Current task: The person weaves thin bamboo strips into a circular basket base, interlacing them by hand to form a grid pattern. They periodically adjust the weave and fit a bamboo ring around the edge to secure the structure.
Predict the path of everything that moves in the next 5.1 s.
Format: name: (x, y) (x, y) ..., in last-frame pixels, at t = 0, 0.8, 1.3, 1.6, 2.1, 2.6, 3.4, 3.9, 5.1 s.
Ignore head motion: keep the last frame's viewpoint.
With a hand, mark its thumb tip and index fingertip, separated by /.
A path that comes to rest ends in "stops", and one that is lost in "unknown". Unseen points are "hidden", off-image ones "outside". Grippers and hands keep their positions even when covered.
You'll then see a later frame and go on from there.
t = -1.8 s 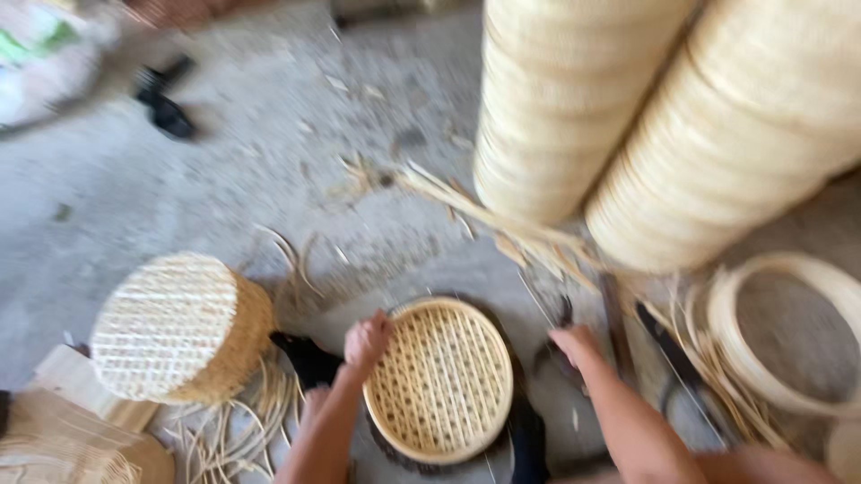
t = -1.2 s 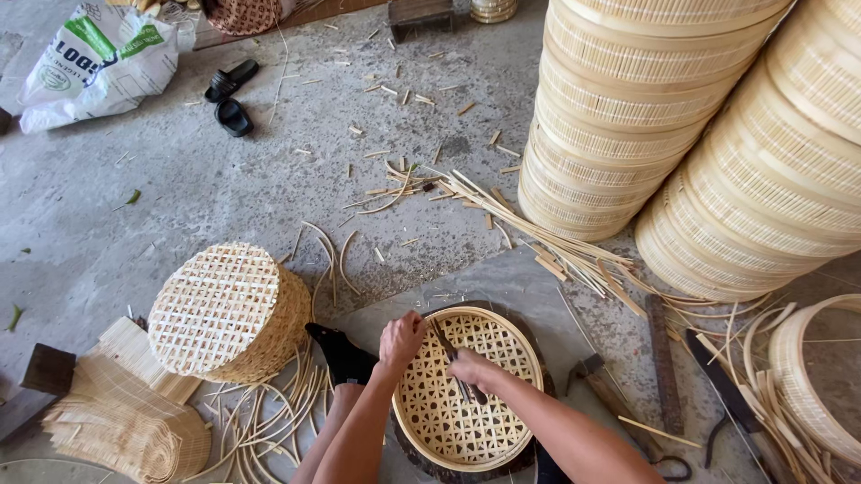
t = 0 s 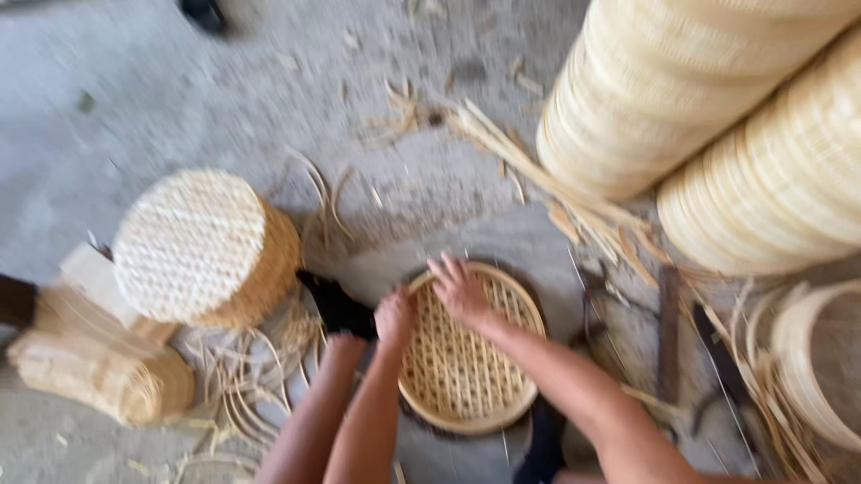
round woven bamboo basket: (470, 347) (470, 349) (466, 334) (462, 317) (457, 311) (459, 305) (459, 293) (469, 283) (493, 347)
thin curved bamboo rim strip: hidden hidden hidden hidden hidden hidden hidden (431, 237) (689, 451)
left hand: (409, 295)/(402, 291) (411, 301)/(409, 288) (408, 292)/(404, 288) (407, 279)/(401, 273) (405, 277)/(399, 271) (406, 275)/(400, 265) (400, 273)/(393, 261) (426, 255)/(413, 240) (531, 313)/(533, 312)
right hand: (442, 288)/(440, 281) (431, 269)/(432, 273) (452, 270)/(453, 263) (453, 260)/(455, 262) (462, 255)/(457, 257) (485, 249)/(484, 243) (508, 258)/(513, 245) (506, 231)/(504, 231) (576, 356)/(575, 343)

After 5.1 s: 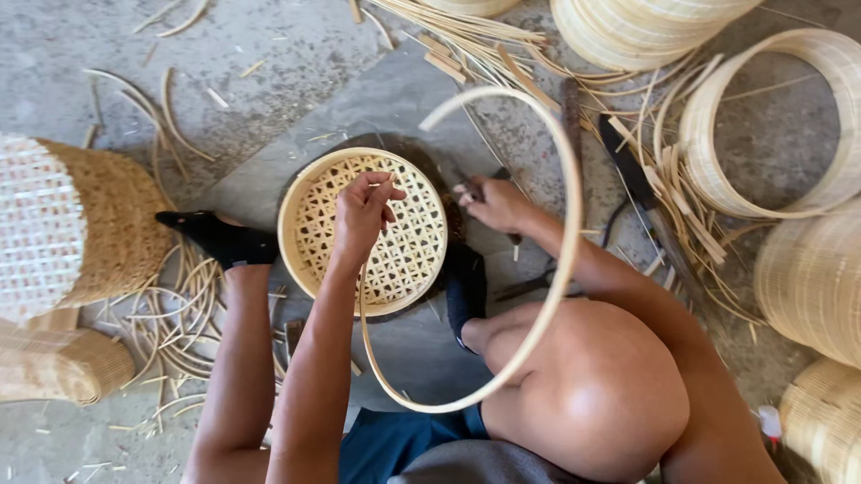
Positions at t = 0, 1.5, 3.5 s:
round woven bamboo basket: (363, 231) (373, 214) (379, 205)
thin curved bamboo rim strip: (570, 249) (484, 240) (328, 157)
claw hammer with wooden handle: (490, 191) (508, 185) hidden
left hand: (387, 181)/(393, 179) (308, 195)/(298, 184) (316, 198)/(304, 193)
right hand: (468, 200)/(467, 188) (414, 135)/(408, 134) (353, 140)/(350, 127)

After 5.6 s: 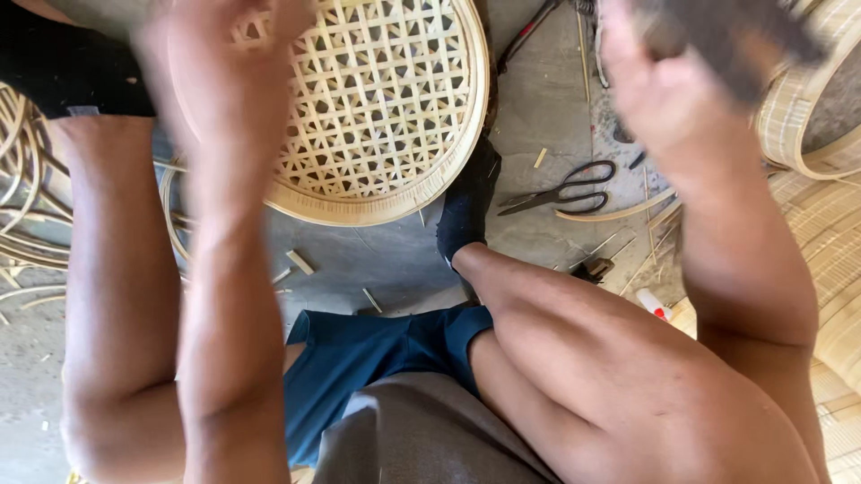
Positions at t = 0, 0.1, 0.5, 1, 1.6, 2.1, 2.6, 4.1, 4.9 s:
round woven bamboo basket: (343, 83) (343, 83) (341, 87) (357, 94) (351, 97) (352, 100) (366, 126) (342, 115) (342, 115)
claw hammer with wooden handle: (713, 38) hidden hidden hidden hidden hidden hidden (627, 13) (584, 37)
flat metal chisel-like tool with pale end: hidden (210, 116) (199, 136) (188, 158) (176, 181) (176, 181) (176, 181) (239, 197) hidden
left hand: outside (150, 22)/outside (219, 70)/(197, 54) (214, 73)/(210, 58) (206, 73)/(194, 60) (210, 71)/(187, 55) (202, 75)/(196, 66) (233, 214)/(219, 199) unknown

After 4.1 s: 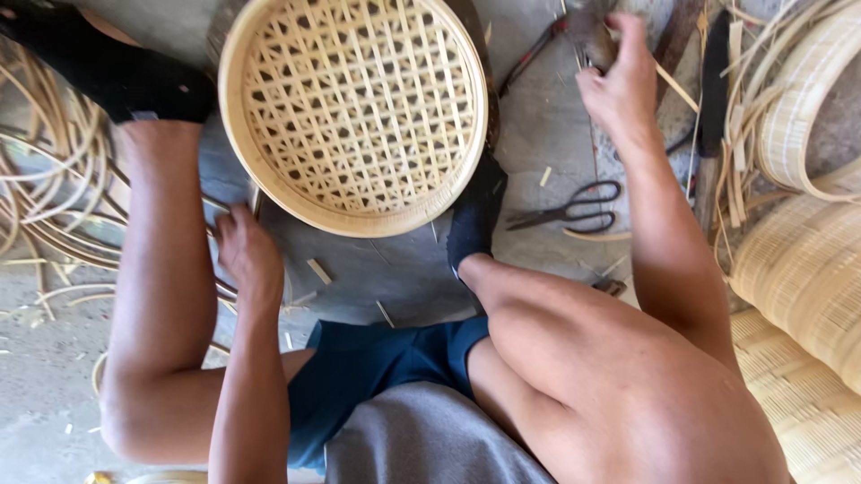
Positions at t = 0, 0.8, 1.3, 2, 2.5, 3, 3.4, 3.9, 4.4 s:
round woven bamboo basket: (352, 101) (352, 101) (352, 101) (352, 101) (352, 101) (341, 118) (344, 137) (347, 141) (319, 159)
claw hammer with wooden handle: (592, 38) (556, 55) (531, 67) (535, 90) (604, 95) (610, 100) stops
flat metal chisel-like tool with pale end: (253, 202) hidden hidden (460, 80) (180, 187) (204, 256) stops

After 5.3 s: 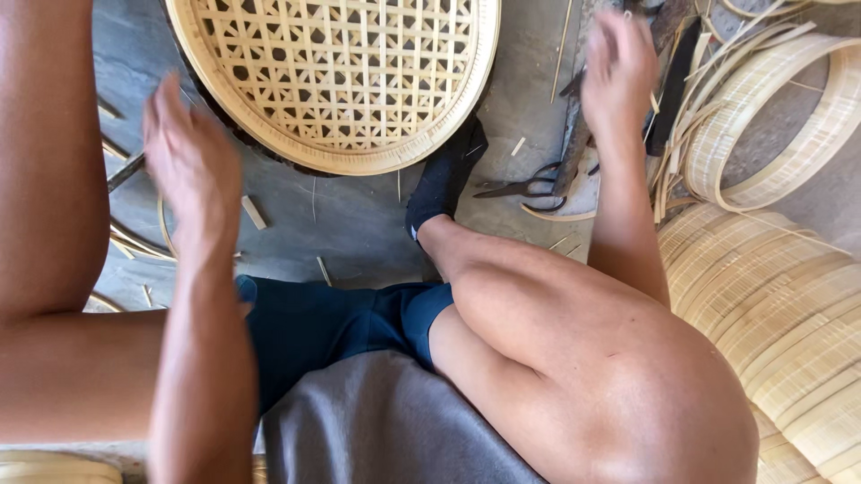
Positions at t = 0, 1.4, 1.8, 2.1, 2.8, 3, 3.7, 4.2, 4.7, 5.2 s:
round woven bamboo basket: (332, 47) (346, 65) (349, 65) (355, 65) (345, 18) (357, 32) (389, 96) (285, 13) stops
claw hammer with wooden handle: (576, 121) (576, 121) (576, 121) (576, 121) (576, 121) (576, 121) (576, 121) (576, 121) (584, 104) (579, 101)
flat metal chisel-like tool with pale end: (125, 172) (125, 172) (125, 172) (125, 172) (125, 172) (125, 172) (125, 172) (172, 202) (214, 228) (406, 68)
left hand: (193, 113)/(173, 87) (224, 106)/(224, 88) (220, 109)/(216, 80) (224, 108)/(222, 77) (235, 107)/(218, 82) (262, 118)/(225, 93) outside outside (218, 214)/(204, 193) (439, 81)/(440, 41)
right hand: (590, 6)/outside (475, 61)/(442, 74) (477, 56)/(444, 70) (474, 53)/(441, 67) (536, 66)/(511, 50) (488, 90)/(509, 42) (484, 58)/(503, 5) (561, 131)/(564, 116) (557, 135)/(589, 113) (554, 132)/(575, 83)

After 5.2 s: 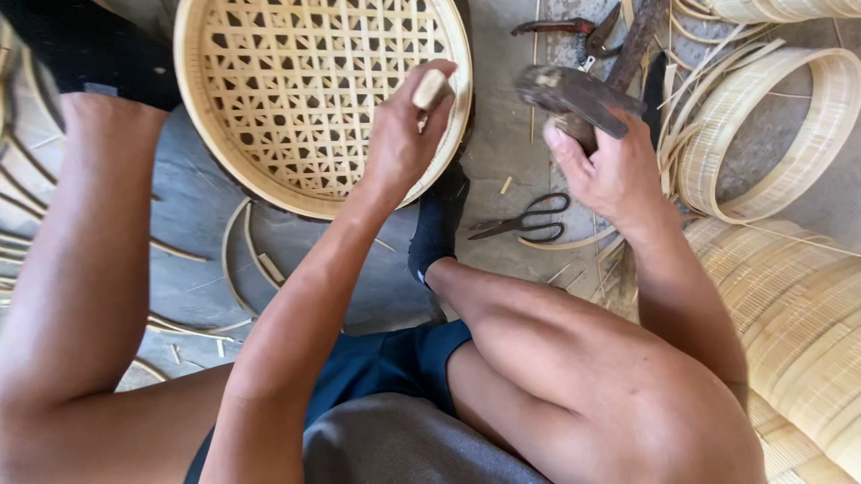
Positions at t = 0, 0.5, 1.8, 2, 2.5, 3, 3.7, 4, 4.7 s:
claw hammer with wooden handle: (576, 105) (549, 133) (499, 170) (507, 175) (518, 202) (429, 207) (286, 118) (293, 34) outside
flat metal chisel-like tool with pale end: (429, 97) (455, 106) (448, 174) (443, 159) (408, 182) (357, 203) (231, 113) (209, 7) outside
left hand: (453, 103)/(451, 69) (466, 114)/(469, 68) (440, 175)/(442, 156) (440, 173)/(455, 141) (397, 189)/(412, 160) (350, 198)/(348, 175) (226, 109)/(228, 63) (207, 5)/outside outside
right hand: (557, 133)/(571, 91) (514, 137)/(515, 86) (493, 185)/(491, 136) (488, 181)/(482, 138) (457, 197)/(441, 150) (405, 206)/(386, 162) (299, 128)/(266, 86) (283, 39)/outside outside

